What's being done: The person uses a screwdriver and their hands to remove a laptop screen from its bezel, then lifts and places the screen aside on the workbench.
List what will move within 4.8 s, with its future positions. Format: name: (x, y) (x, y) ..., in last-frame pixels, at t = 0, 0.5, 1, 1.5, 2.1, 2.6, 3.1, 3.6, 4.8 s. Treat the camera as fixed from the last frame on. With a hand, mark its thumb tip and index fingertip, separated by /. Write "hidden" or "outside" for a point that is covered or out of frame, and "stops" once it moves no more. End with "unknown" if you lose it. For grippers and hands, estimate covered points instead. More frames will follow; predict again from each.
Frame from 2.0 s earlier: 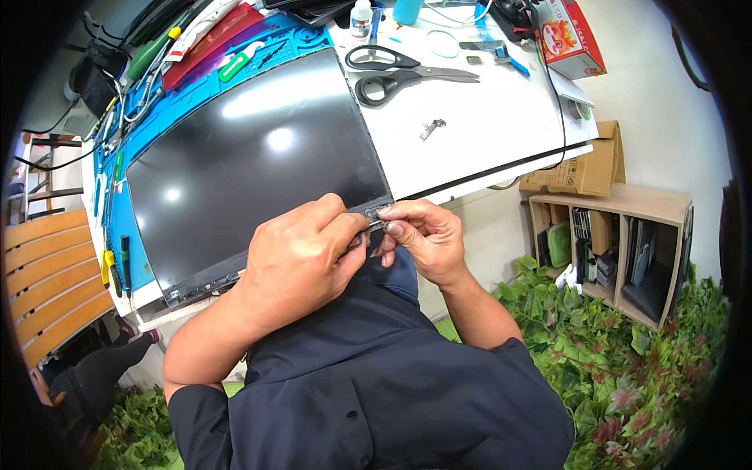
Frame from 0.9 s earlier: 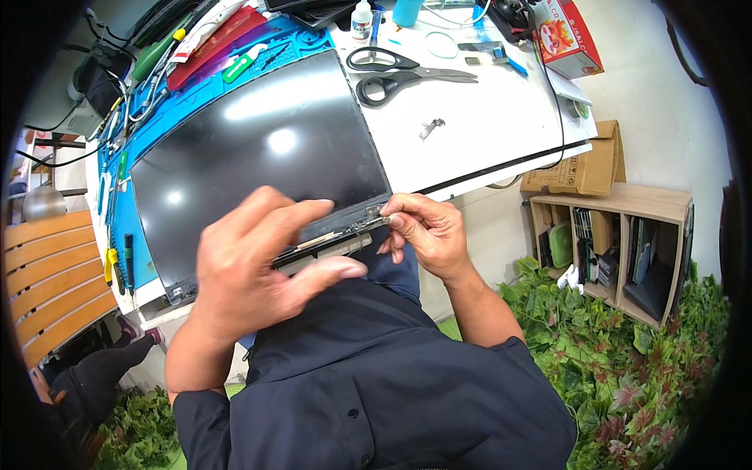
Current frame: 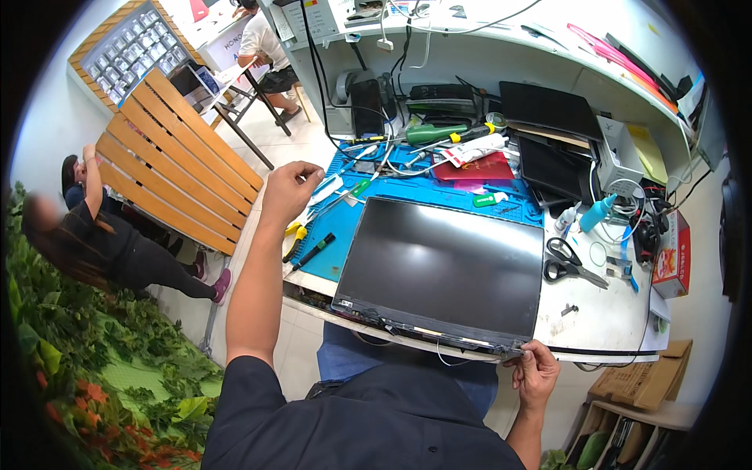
black and green precision screwdriver: (315, 250) (315, 250) (289, 220) (322, 212) (436, 176) (485, 153) (536, 181) (539, 184) (384, 147)
left hand: (322, 174)/(318, 172) (305, 218)/(301, 212) (286, 215)/(294, 203) (314, 207)/(320, 181) (436, 167)/(432, 153) (493, 163)/(487, 143) (543, 190)/(536, 175) (546, 195)/(540, 180) (403, 151)/(386, 136)

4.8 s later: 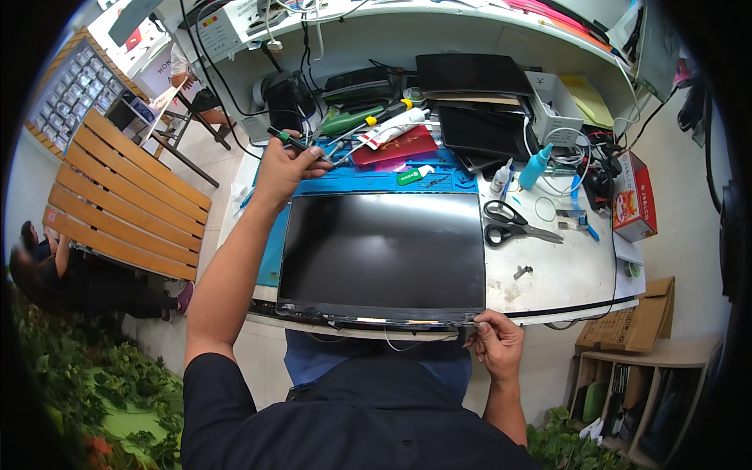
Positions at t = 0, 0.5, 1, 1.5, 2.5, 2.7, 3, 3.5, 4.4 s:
black and green precision screwdriver: (298, 146) (347, 166) (310, 158) (332, 144) (333, 159) (297, 164) (269, 226) (225, 220) (236, 229)
left hand: (318, 146)/(301, 134) (350, 176)/(347, 160) (323, 167)/(317, 157) (340, 154)/(336, 158) (340, 165)/(335, 154) (301, 174)/(294, 164) (267, 237)/(259, 231) (236, 219)/(246, 224) (252, 229)/(211, 205)
right hand: (480, 322)/(474, 321) (486, 321)/(481, 320) (485, 322)/(478, 320) (485, 321)/(479, 321) (480, 323)/(474, 318) (486, 322)/(479, 317) (493, 319)/(486, 315) stops

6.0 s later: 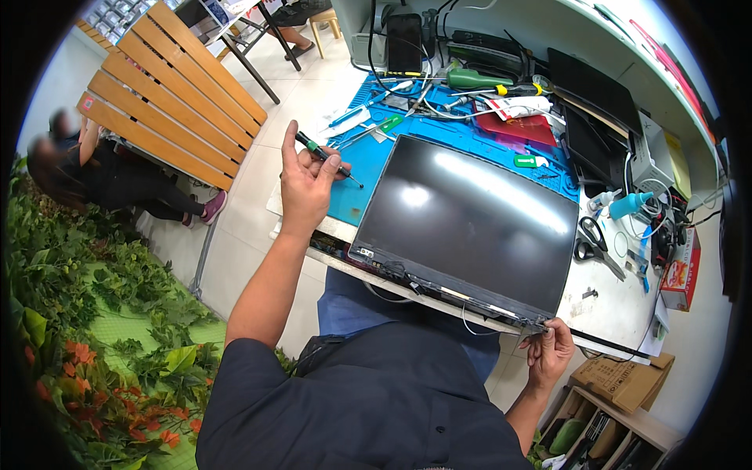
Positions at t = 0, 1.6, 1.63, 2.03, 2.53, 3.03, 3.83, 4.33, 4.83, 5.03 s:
black and green precision screwdriver: (325, 157) (331, 159) (331, 160) (329, 159) (377, 174) (563, 303) (557, 319) (552, 308) (556, 322) (564, 320)
left hand: (337, 156)/(296, 125) (346, 169)/(309, 128) (346, 168)/(310, 128) (345, 169)/(308, 126) (401, 187)/(342, 114) (548, 311)/(595, 286) (545, 320)/(585, 310) (548, 321)/(571, 302) (549, 330)/(559, 323) (559, 323)/(568, 320)
right hand: (552, 327)/(544, 324) (550, 328)/(544, 324) (549, 328)/(544, 324) (550, 327)/(544, 322) (540, 326)/(537, 318) stops

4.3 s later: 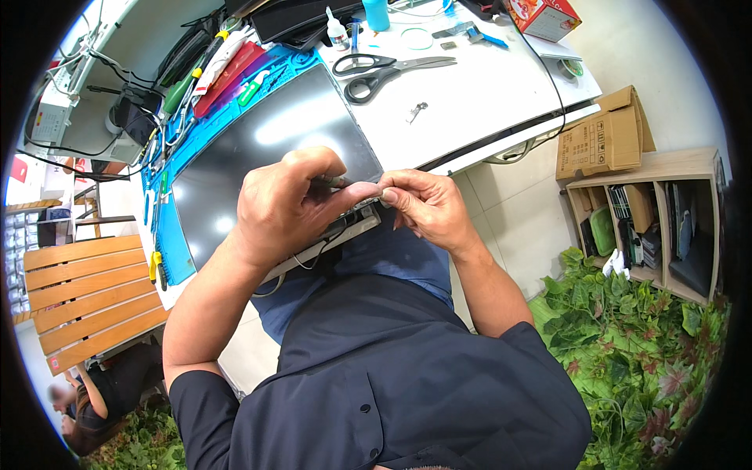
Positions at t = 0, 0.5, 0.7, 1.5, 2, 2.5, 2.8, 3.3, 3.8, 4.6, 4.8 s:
black and green precision screwdriver: (334, 183) (350, 191) (355, 181) (359, 179) hidden hidden hidden (335, 182) (131, 169) (254, 50) (265, 47)
left hand: (363, 191)/(335, 160) (357, 203)/(348, 191) (358, 188)/(358, 176) (359, 189)/(366, 171) (365, 195)/(371, 180) (367, 199)/(377, 187) (365, 195)/(373, 183) (351, 200)/(361, 154) (135, 158)/(129, 151) (276, 52)/(264, 46) (287, 51)/(274, 41)
right hand: (385, 193)/(376, 189) (386, 193)/(376, 189) (385, 193)/(376, 189) (387, 192)/(376, 189) (386, 195)/(376, 192) (387, 194)/(376, 189) (387, 196)/(377, 189) (392, 195)/(384, 191) (396, 201)/(390, 195) (397, 210)/(395, 204) (398, 212)/(394, 206)

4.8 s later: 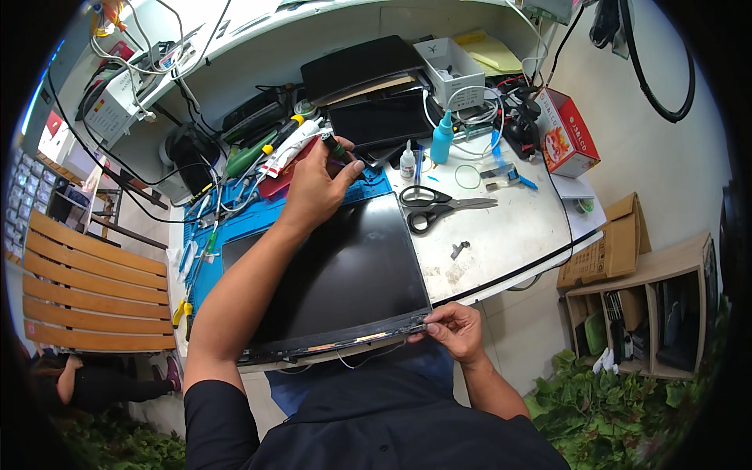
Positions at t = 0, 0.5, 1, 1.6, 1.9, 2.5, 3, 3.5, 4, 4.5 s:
black and green precision screwdriver: (342, 154) (342, 151) (344, 168) (389, 296) (388, 304) (385, 289) (385, 290) (412, 320) (413, 315) (418, 318)
left hand: (361, 164)/(350, 150) (360, 162)/(349, 150) (364, 175)/(353, 156) (403, 309)/(401, 286) (405, 316)/(404, 293) (401, 303)/(394, 278) (403, 306)/(394, 279) (423, 325)/(425, 309) (419, 318)/(413, 314) (425, 322)/(417, 317)
right hand: (430, 327)/(427, 322) (429, 328)/(426, 323) (427, 326)/(429, 311) (435, 311)/(432, 303) stops

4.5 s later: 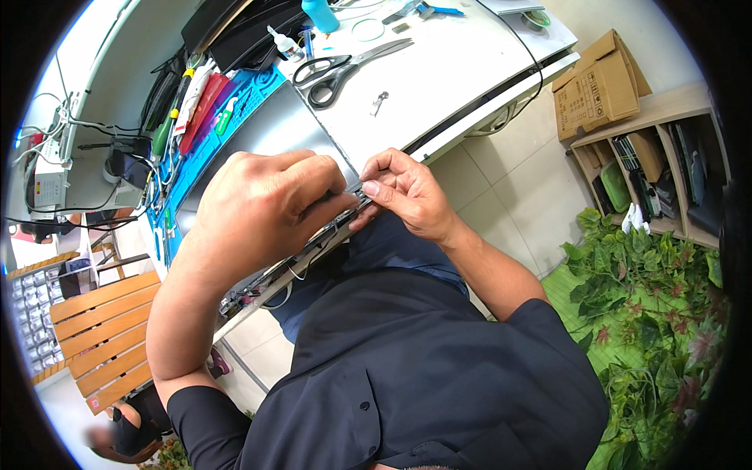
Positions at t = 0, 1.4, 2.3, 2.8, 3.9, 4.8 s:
black and green precision screwdriver: (327, 197) (320, 194) (332, 196) (334, 196) (335, 192) (342, 195)
left hand: (342, 200)/(323, 196) (321, 198)/(323, 190) (324, 201)/(337, 194) (320, 202)/(340, 191) (333, 200)/(336, 190) (336, 205)/(342, 195)

